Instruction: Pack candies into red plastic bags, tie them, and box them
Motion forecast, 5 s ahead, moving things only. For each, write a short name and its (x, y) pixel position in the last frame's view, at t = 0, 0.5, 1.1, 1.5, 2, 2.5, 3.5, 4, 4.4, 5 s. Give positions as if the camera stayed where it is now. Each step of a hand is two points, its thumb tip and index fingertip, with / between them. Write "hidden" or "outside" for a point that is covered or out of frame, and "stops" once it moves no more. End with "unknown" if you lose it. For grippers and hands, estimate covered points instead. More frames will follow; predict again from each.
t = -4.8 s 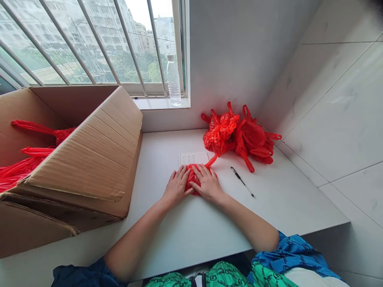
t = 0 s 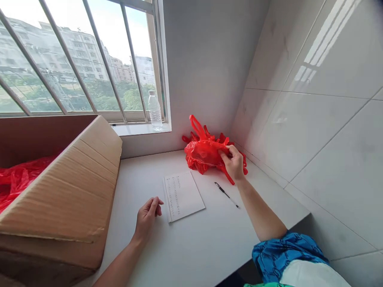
red plastic bag: (208, 151) (176, 200) (180, 195) (178, 194) (181, 196) (181, 199) (185, 194) (184, 188) (183, 197) (190, 195)
left hand: (159, 197)/(162, 204) (171, 198)/(170, 196) (173, 197)/(173, 193) (163, 190)/(163, 186) (180, 202)/(179, 185) (172, 194)/(169, 183) (181, 195)/(174, 185) (176, 194)/(167, 180) (161, 191)/(159, 182) (168, 189)/(167, 184)
right hand: (220, 152)/(220, 153) (186, 193)/(191, 195) (186, 192)/(187, 192) (194, 184)/(198, 191) (180, 196)/(183, 182) (189, 187)/(189, 177) (195, 187)/(190, 183) (197, 186)/(197, 174) (198, 186)/(196, 172) (194, 190)/(193, 195)

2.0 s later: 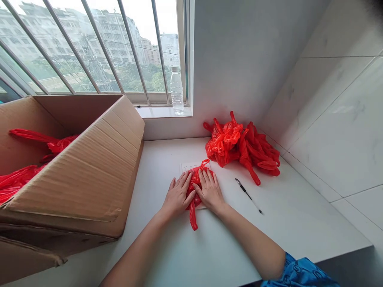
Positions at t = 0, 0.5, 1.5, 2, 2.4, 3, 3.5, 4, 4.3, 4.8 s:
red plastic bag: (196, 185) (195, 188) (200, 186) (199, 179) (198, 189) (205, 187) (202, 187) (199, 185) stops
left hand: (194, 191)/(194, 173) (186, 182)/(184, 170) (196, 186)/(189, 174) (190, 185)/(182, 167) (176, 178)/(174, 167) (183, 178)/(182, 171) (187, 184)/(182, 172) (200, 186)/(206, 174) (201, 187)/(202, 173) (201, 187)/(201, 175)
right hand: (194, 185)/(199, 171) (204, 178)/(206, 166) (212, 179)/(207, 174) (214, 179)/(215, 166) (215, 180)/(214, 164) (210, 183)/(208, 187) (216, 180)/(214, 178) (200, 189)/(203, 173) (200, 190)/(201, 174) (200, 190)/(201, 175)

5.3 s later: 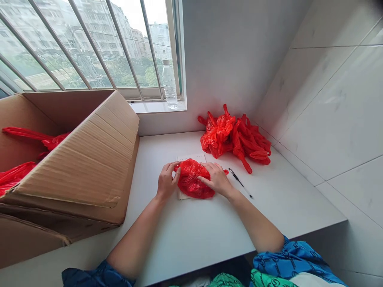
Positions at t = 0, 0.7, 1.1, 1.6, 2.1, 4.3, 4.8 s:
red plastic bag: (194, 179) (195, 183) (196, 182) (198, 185) (192, 209) hidden hidden
left hand: (181, 169)/(183, 163) (183, 179)/(187, 172) (177, 178)/(176, 181) (201, 185)/(203, 173) (187, 204)/(186, 202) unknown
right hand: (198, 178)/(198, 166) (209, 179)/(206, 171) (216, 177)/(215, 181) (215, 172)/(213, 173) (213, 176)/(211, 178) (201, 168)/(200, 170) (253, 146)/(248, 144)

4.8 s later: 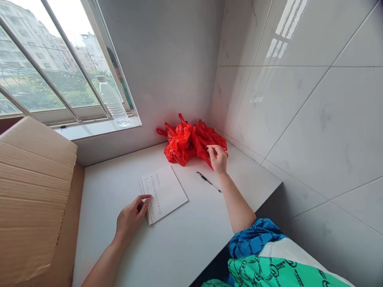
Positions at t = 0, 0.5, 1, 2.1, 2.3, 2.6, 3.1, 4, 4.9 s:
red plastic bag: (210, 141) (214, 146) (163, 187) (159, 202) (157, 203) (158, 202) (161, 203) (165, 204) (165, 203)
left hand: (147, 201)/(149, 200) (147, 202)/(149, 194) (150, 208)/(150, 204) (136, 207)/(144, 214) (144, 204)/(152, 202) (149, 206)/(152, 206) (154, 200)/(156, 188) (168, 206)/(165, 187) (168, 206)/(165, 188)
right hand: (209, 151)/(205, 150) (223, 151)/(223, 147) (179, 176)/(177, 167) (176, 186)/(178, 177) unknown

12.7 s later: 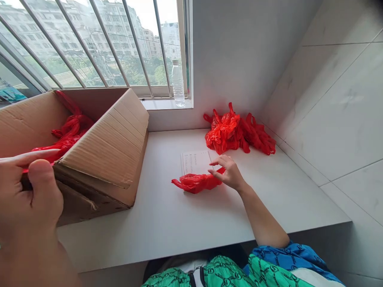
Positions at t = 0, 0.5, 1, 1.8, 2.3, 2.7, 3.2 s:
red plastic bag: (197, 183) (203, 184) (195, 185) (197, 184) (197, 175) (196, 162) (197, 177)
right hand: (209, 170)/(211, 167) (207, 174)/(211, 178) (204, 177)/(202, 178) (202, 176)/(202, 172) (208, 165)/(206, 153) (226, 148)/(227, 147) (207, 178)/(209, 172)

